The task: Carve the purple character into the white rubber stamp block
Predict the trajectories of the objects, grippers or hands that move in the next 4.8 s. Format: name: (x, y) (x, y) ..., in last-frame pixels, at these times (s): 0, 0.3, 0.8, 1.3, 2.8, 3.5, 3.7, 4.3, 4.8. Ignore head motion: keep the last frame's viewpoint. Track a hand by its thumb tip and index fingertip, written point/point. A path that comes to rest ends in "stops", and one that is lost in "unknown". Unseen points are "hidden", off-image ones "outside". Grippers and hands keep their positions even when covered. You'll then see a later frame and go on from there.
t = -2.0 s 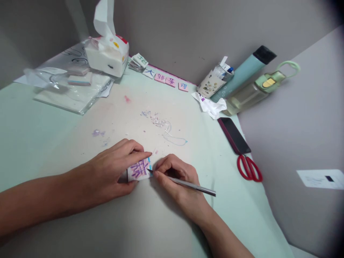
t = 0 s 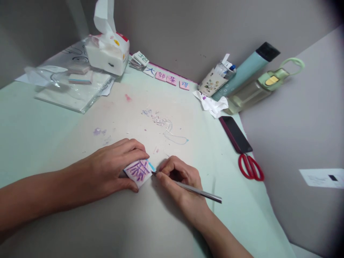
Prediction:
white rubber stamp block with purple character: (139, 172) (140, 174) (141, 174) (143, 176) (146, 175) (147, 170) (147, 171) (147, 170) (151, 171)
silver craft knife: (187, 187) (187, 187) (187, 187) (187, 187) (191, 176) (193, 169) (190, 168) (187, 168) (198, 175)
left hand: (135, 180)/(147, 163) (138, 184)/(141, 165) (135, 177)/(145, 165) (139, 179)/(138, 169) (139, 182)/(150, 162) (140, 179)/(154, 155) (139, 181)/(154, 155) (139, 176)/(158, 152) (142, 172)/(155, 158)
right hand: (159, 174)/(166, 182) (160, 174)/(167, 182) (161, 173)/(167, 181) (161, 172)/(166, 181) (162, 164)/(167, 173) (170, 161)/(174, 168) (171, 162)/(175, 168) (174, 162)/(175, 167) (166, 167)/(172, 160)

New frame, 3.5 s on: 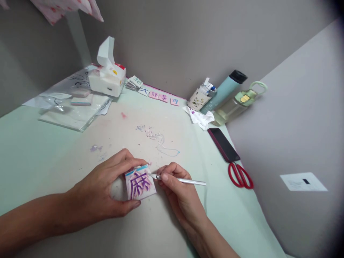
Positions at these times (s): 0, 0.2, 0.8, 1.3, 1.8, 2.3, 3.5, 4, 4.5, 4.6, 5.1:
white rubber stamp block with purple character: (140, 183) (140, 184) (140, 183) (143, 183) (142, 187) (142, 190) (139, 195) (138, 199) (148, 187) (148, 187) (150, 180)
silver craft knife: (180, 180) (177, 179) (174, 179) (184, 185) (179, 195) (176, 205) (178, 198) (179, 196) (189, 185) (189, 185) (189, 182)
left hand: (133, 193)/(146, 168) (132, 195)/(147, 168) (132, 189)/(149, 166) (135, 185)/(147, 171) (140, 184)/(141, 184) (142, 185)/(139, 185) (139, 187)/(133, 189) (138, 190)/(131, 189) (132, 173)/(127, 175) (132, 171)/(127, 174) (132, 163)/(135, 165)
right hand: (160, 174)/(164, 180) (160, 175)/(165, 180) (162, 174)/(165, 179) (155, 179)/(162, 173) (142, 191)/(157, 181) (140, 191)/(153, 193) (135, 200)/(154, 189) (138, 204)/(154, 188) (156, 181)/(168, 178) (157, 181)/(168, 178) (159, 176)/(170, 174)

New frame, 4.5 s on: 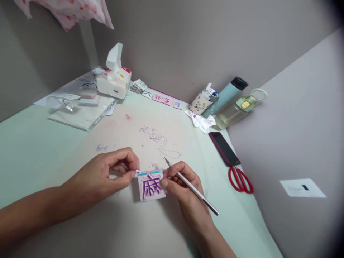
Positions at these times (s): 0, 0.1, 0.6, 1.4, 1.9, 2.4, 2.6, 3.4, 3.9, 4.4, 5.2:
white rubber stamp block with purple character: (152, 186) (152, 186) (153, 180) (152, 178) (152, 177) (151, 177) (151, 177) stops
left hand: (137, 173)/(131, 174) (136, 171)/(131, 173) (137, 163)/(139, 165) (144, 176)/(144, 163) (144, 174)/(143, 162) (145, 172)/(144, 162) (144, 173)/(144, 162) (144, 172)/(143, 162) (143, 172)/(143, 162) (144, 174)/(143, 163) (143, 175)/(142, 164)
right hand: (160, 181)/(170, 179) (160, 181)/(171, 179) (163, 176)/(172, 175) (164, 176)/(172, 175) (165, 175)/(172, 174) (165, 175)/(171, 173) (164, 174)/(171, 174) (163, 176)/(171, 175) (163, 178)/(170, 175) stops

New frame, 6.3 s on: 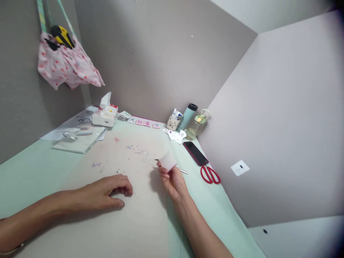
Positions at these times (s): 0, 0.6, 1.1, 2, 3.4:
white rubber stamp block with purple character: (168, 161) (157, 165) (149, 172) (136, 185) (128, 175)
silver craft knife: (173, 167) (173, 168) (168, 169) (153, 180) (130, 180)
left hand: (120, 204)/(127, 198) (143, 182)/(152, 166) (105, 182)/(110, 155) (133, 188)/(132, 169) (123, 178)/(129, 166)
right hand: (162, 162)/(163, 161) (161, 157)/(161, 161) (155, 167)/(157, 164) (151, 177)/(146, 175) (190, 152)/(193, 149)

